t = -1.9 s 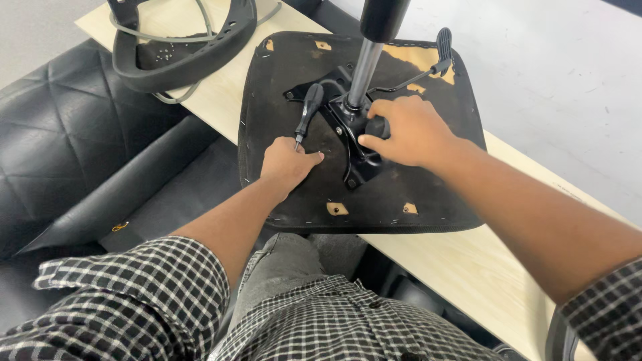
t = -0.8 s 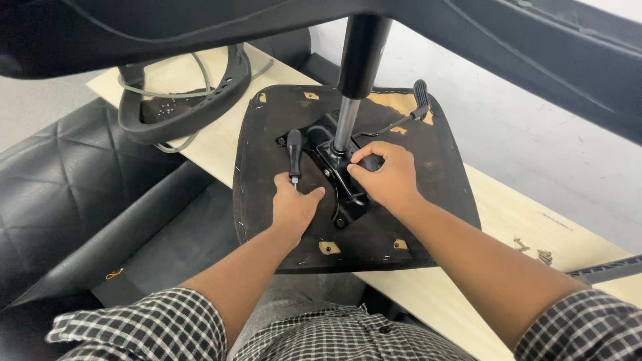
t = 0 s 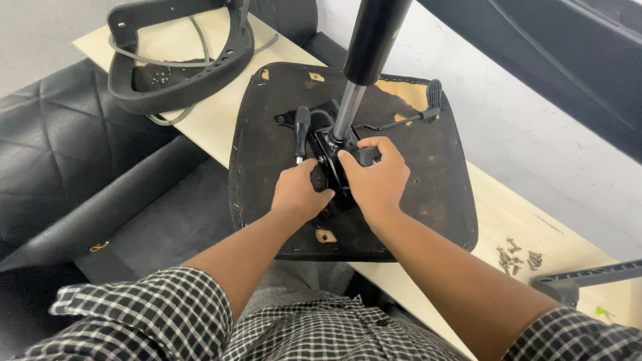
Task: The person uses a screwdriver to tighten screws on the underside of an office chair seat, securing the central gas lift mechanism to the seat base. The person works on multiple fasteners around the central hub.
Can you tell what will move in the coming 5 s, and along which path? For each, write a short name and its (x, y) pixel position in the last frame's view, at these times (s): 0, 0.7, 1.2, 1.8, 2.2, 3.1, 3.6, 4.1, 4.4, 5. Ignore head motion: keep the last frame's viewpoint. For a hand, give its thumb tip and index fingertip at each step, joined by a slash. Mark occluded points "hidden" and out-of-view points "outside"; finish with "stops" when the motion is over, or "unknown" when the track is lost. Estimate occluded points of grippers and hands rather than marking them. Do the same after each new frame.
left hand: (331, 195)/(314, 162) (330, 195)/(310, 152) (330, 201)/(306, 143) (329, 203)/(305, 142) (330, 204)/(306, 144) (326, 205)/(302, 162) (328, 213)/(295, 156) stops
right hand: (343, 154)/(359, 149) (344, 158)/(353, 151) (340, 156)/(356, 144) (345, 164)/(351, 154) (347, 166)/(352, 156) (345, 167)/(349, 153) (362, 193)/(353, 156) (372, 186)/(355, 151) (366, 191)/(355, 151) (352, 184)/(344, 159)

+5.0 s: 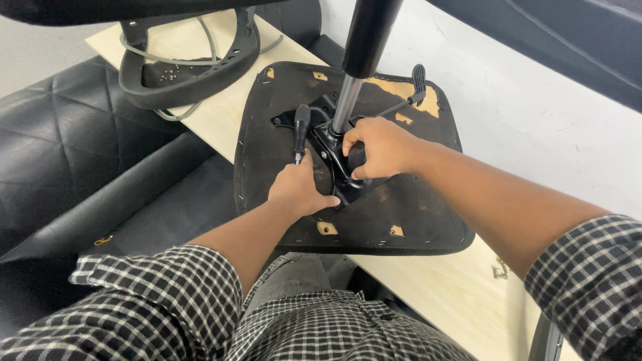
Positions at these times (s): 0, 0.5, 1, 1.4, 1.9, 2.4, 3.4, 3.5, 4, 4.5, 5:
left hand: (335, 206)/(301, 149) (336, 204)/(301, 149) (335, 203)/(302, 148) (335, 203)/(305, 146) (334, 201)/(305, 144) (331, 202)/(305, 145) (333, 203)/(314, 152) stops
right hand: (357, 179)/(350, 154) (348, 154)/(358, 143) (351, 152)/(358, 144) (351, 154)/(357, 149) (345, 155)/(355, 142) (374, 169)/(363, 156) (351, 144)/(362, 139) (354, 145)/(364, 140) (352, 155)/(358, 145) (346, 159)/(357, 153) (346, 148)/(364, 148)

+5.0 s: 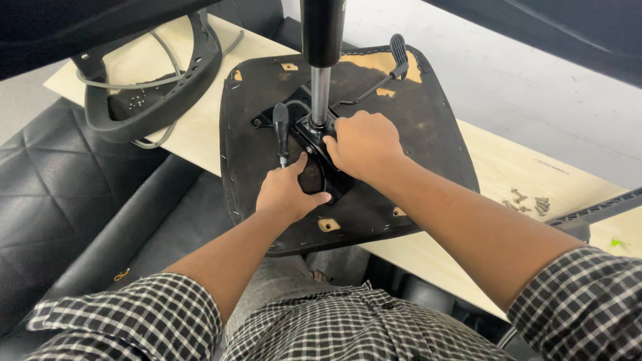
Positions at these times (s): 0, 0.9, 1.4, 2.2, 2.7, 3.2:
left hand: (326, 200)/(303, 151) (333, 199)/(299, 152) (334, 198)/(295, 150) stops
right hand: (328, 142)/(347, 138) (333, 162)/(344, 125) (329, 167)/(356, 148) (359, 174)/(328, 157) (331, 161)/(336, 145) (331, 158)/(337, 144)

